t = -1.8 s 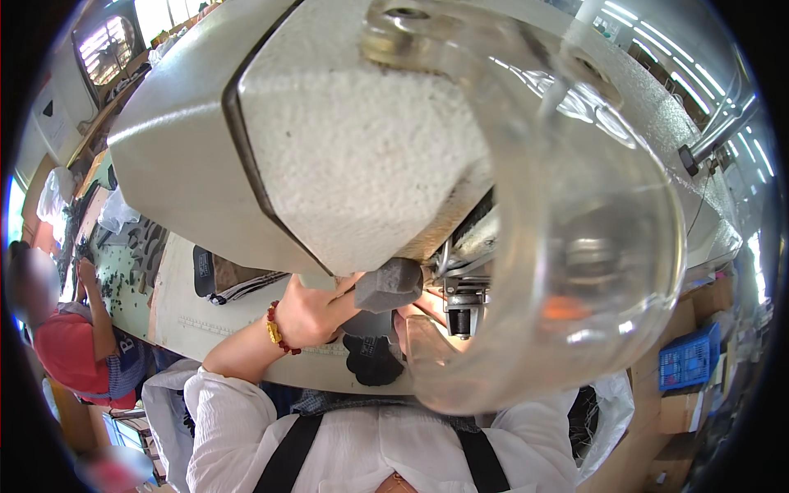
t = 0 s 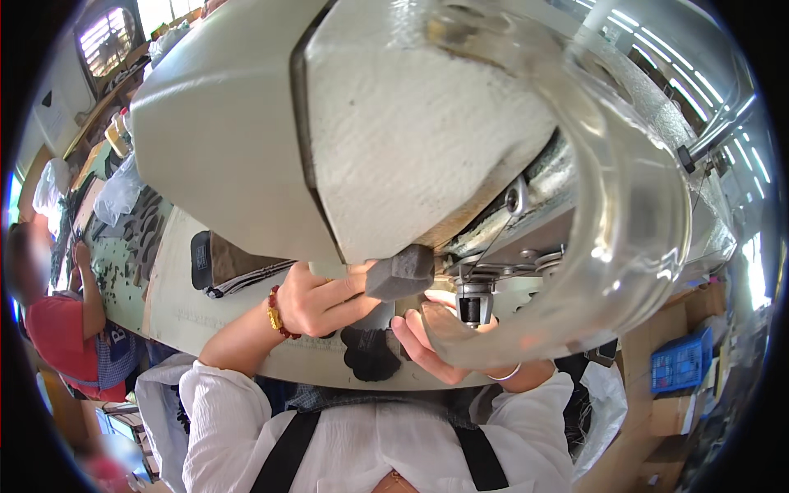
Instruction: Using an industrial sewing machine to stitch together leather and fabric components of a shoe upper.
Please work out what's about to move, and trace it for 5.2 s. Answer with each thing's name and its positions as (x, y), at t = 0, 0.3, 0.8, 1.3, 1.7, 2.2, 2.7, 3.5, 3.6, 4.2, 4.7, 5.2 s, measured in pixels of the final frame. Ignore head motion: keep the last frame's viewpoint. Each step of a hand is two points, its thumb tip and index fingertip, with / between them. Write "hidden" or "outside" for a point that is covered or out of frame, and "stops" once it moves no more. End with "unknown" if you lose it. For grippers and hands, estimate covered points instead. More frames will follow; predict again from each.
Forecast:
brown shoe tongue piece with dark label patch: (388, 313) (390, 313) (383, 311) (400, 300) (422, 290) (394, 329) (370, 306) (376, 302) stops
left hand: (355, 295)/(372, 290) (355, 292)/(367, 291) (356, 295)/(370, 284) (359, 288)/(378, 270) (359, 278)/(376, 262) (344, 334)/(363, 325) (316, 293)/(342, 286) (313, 291)/(339, 280) stops
right hand: (426, 321)/(403, 319) (422, 323)/(401, 318) (418, 316)/(396, 304) (595, 389)/(612, 357) (726, 246)/(719, 238) (730, 278)/(729, 266) (422, 268)/(434, 244) (532, 325)/(535, 316) (537, 328)/(537, 321) (442, 266)/(449, 255) (440, 270)/(455, 254) (446, 260)/(451, 257)

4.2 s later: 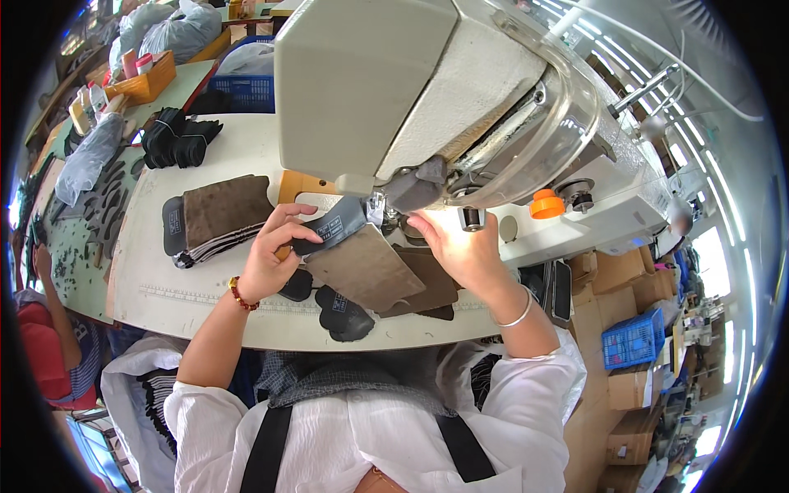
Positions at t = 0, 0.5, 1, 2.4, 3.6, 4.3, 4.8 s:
metal thread snips: hidden hidden hidden (508, 292) (587, 258) (563, 213) (547, 351)
thin metal pick tool: hidden hidden hidden (479, 285) (467, 324) hidden hidden
empty metal bobbin: hidden hidden hidden (503, 288) (577, 237) (571, 189) (578, 199)
small metal bobbin case: hidden hidden hidden (504, 287) (576, 220) hidden hidden
left hand: (295, 255)/(316, 241) (294, 261)/(316, 243) (292, 256)/(311, 239) (458, 311)/(464, 300) (548, 217)/(579, 190) (548, 195)/(559, 181) (541, 293)/(555, 286)
right hand: (413, 223)/(420, 213) (412, 226)/(426, 211) (416, 219)/(420, 216) (493, 292)/(491, 285) (559, 218)/(587, 208) (544, 192)/(575, 189) (541, 295)/(561, 293)

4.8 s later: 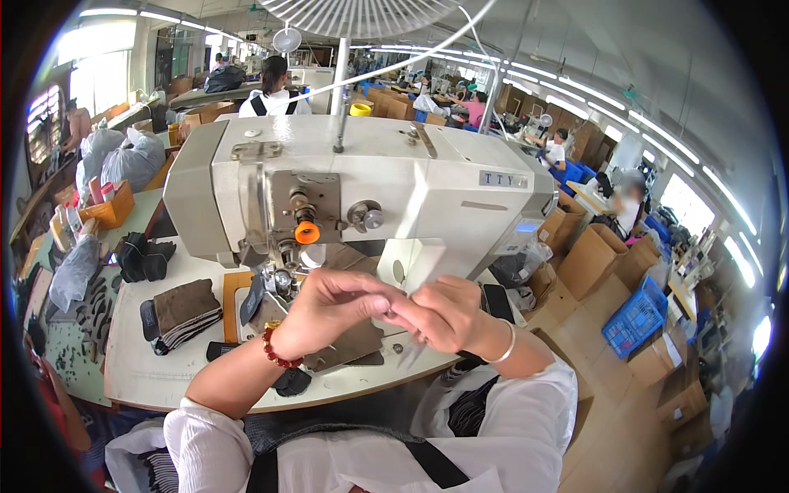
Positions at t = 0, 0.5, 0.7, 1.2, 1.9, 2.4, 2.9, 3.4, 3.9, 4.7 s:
metal thread snips: (413, 349) (410, 292) (423, 208) (410, 225) (384, 279) (395, 265) (426, 221) (427, 226) (470, 118) (406, 232)
left hand: (381, 301)/(397, 294) (381, 293)/(380, 280) (377, 264)/(366, 246) (376, 265)/(370, 248) (378, 268)/(370, 252) (372, 277)/(368, 262) (371, 272)/(367, 257) (383, 276)/(377, 264) (379, 278)/(374, 265) (422, 262)/(415, 250)
right hand: (391, 305)/(391, 294) (422, 262)/(413, 261) (435, 210)/(431, 207) (413, 233)/(407, 229) (407, 235)/(396, 234) (415, 238)/(404, 236) (409, 222)/(406, 222) (405, 224)/(404, 222) (451, 121)/(467, 124) (420, 248)/(425, 226)

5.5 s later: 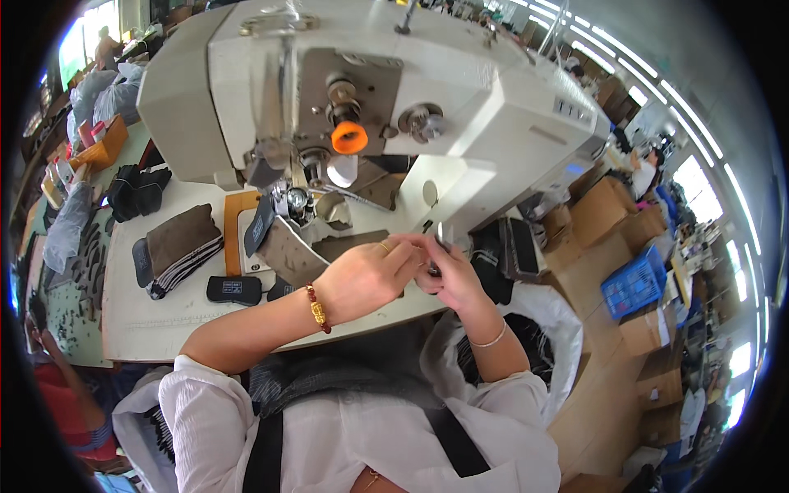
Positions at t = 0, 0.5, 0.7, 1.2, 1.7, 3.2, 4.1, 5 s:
metal thread snips: (441, 240) (425, 294) (434, 290) (481, 278) (466, 279) (372, 245) (367, 281) (342, 238)
metal bobbin wound with thread: hidden hidden hidden (459, 265) (439, 273) (320, 251) hidden hidden
small metal bobbin case: (425, 261) (387, 251) (415, 260) hidden hidden (314, 250) (345, 265) hidden
left hand: (393, 276)/(412, 254) (388, 259)/(384, 249) (407, 253)/(413, 261) (411, 276)/(411, 274) (420, 286)/(423, 278) (309, 248)/(320, 237) (340, 267)/(349, 256) (310, 298)/(317, 289)
right hand: (426, 240)/(406, 241) (399, 274)/(410, 273) (415, 269)/(422, 270) (459, 268)/(468, 274) (439, 278)/(451, 280) (337, 251)/(345, 251) (347, 269)/(342, 256) (342, 217)/(317, 209)

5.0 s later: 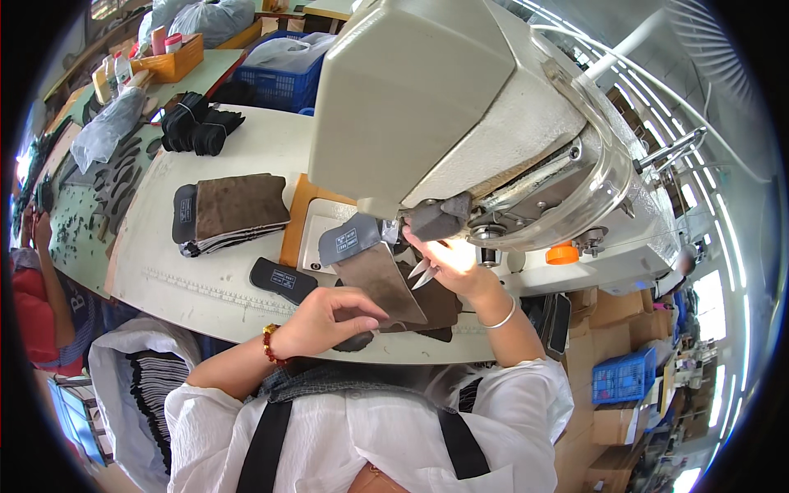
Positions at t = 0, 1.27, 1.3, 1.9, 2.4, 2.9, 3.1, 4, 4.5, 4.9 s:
brown shoe tongue piece with dark label patch: (367, 271) (367, 271) (367, 271) (367, 271) (367, 271) (367, 271) (367, 271) (374, 275) (392, 279) (405, 276)
metal thread snips: (422, 272) (450, 250) (453, 251) (408, 252) (432, 238) hidden hidden (412, 279) (455, 309) (503, 341)
left hand: (374, 326)/(383, 318) (364, 295)/(368, 288) (362, 288)/(366, 280) (353, 179)/(368, 155) (346, 171)/(388, 145) (386, 164)/(415, 152) (386, 168)/(410, 161) (352, 234)/(350, 208) (346, 251)/(375, 234) (360, 250)/(386, 237)
right hand: (427, 249)/(410, 235) (437, 256)/(441, 257) (440, 250)/(443, 248) (405, 239)/(410, 228) (407, 226)/(423, 226) (417, 209)/(438, 195) (427, 213)/(439, 201) (406, 263)/(407, 244) (423, 251)/(418, 245) (500, 297)/(509, 281)

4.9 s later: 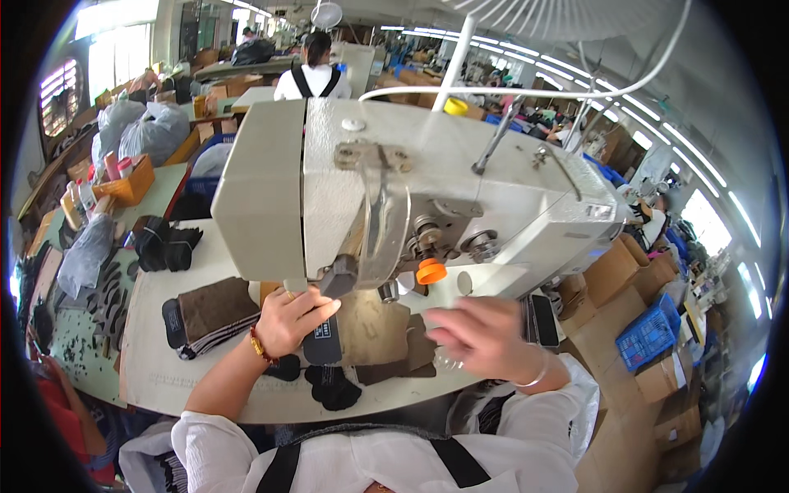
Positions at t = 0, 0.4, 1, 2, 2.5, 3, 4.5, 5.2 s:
brown shoe tongue piece with dark label patch: (360, 330) (359, 328) (358, 328) (345, 341) (344, 347) stops
metal thread snips: (449, 357) (507, 245) (521, 328) hidden hidden hidden hidden hidden
left hand: (318, 320)/(335, 304) (321, 321)/(334, 306) (320, 325)/(330, 308) (319, 325)/(326, 315) (314, 335)/(318, 328) (315, 330)/(323, 317) (299, 336)/(316, 314) (307, 333)/(317, 321)
right hand: (434, 322)/(430, 307) (502, 213)/(485, 195) (488, 322)/(506, 297) (359, 349)/(340, 302) (366, 367)/(343, 316) (370, 371)/(344, 315) (376, 354)/(347, 324) (388, 320)/(349, 324)

